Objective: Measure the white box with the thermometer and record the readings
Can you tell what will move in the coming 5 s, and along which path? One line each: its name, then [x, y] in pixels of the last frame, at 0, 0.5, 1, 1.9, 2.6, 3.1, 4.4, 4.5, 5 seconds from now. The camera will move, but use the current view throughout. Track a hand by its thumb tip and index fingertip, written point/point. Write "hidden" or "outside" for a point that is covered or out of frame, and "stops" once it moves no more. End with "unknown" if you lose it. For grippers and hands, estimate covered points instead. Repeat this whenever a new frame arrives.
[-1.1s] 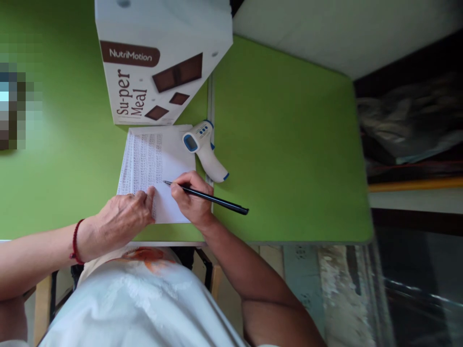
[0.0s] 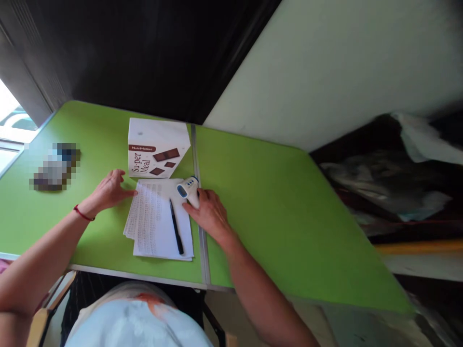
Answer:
white and blue infrared thermometer: [192, 194] [176, 186] [167, 183] [165, 185] stops
left hand: [135, 191]/[126, 175] [141, 159]/[137, 153] [143, 169]/[139, 160] [145, 171]/[142, 159] [146, 173]/[143, 159] stops
right hand: [187, 203]/[192, 193] [170, 189]/[170, 192] [157, 185]/[161, 193] [161, 191]/[159, 195] stops

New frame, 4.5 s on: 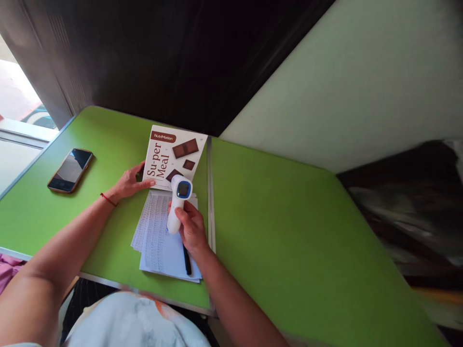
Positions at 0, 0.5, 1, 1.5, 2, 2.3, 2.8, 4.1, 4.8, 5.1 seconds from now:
black pen: [187, 258] [187, 258] [187, 258] [187, 258] [187, 258] [187, 258] [187, 258] [192, 231] [203, 234] [198, 240]
white and blue infrared thermometer: [179, 201] [178, 202] [178, 201] [178, 201] [178, 201] [178, 201] [191, 200] [206, 211] stops
left hand: [158, 184]/[156, 167] [158, 184]/[156, 167] [157, 185]/[156, 167] [157, 186]/[156, 166] [157, 185]/[155, 166] [157, 186]/[155, 167] [156, 184]/[151, 161] [168, 238]/[168, 194] [168, 238]/[168, 198] [167, 238]/[170, 197]
right hand: [172, 207]/[171, 205] [173, 207]/[170, 204] [173, 207]/[170, 205] [173, 206]/[170, 204] [172, 206]/[170, 204] [172, 206]/[170, 205] [185, 204]/[182, 201] [182, 220]/[187, 214] [175, 229]/[178, 230] [172, 231]/[178, 238]

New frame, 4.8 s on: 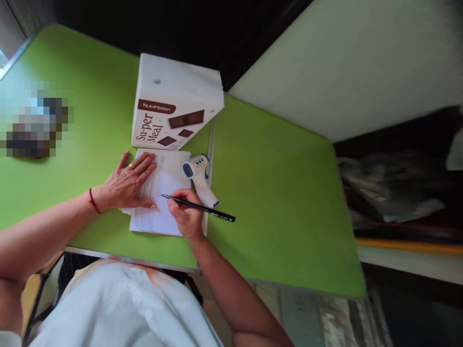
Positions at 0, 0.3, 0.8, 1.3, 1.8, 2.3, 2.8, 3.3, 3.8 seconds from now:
black pen: [200, 207] [193, 215] stops

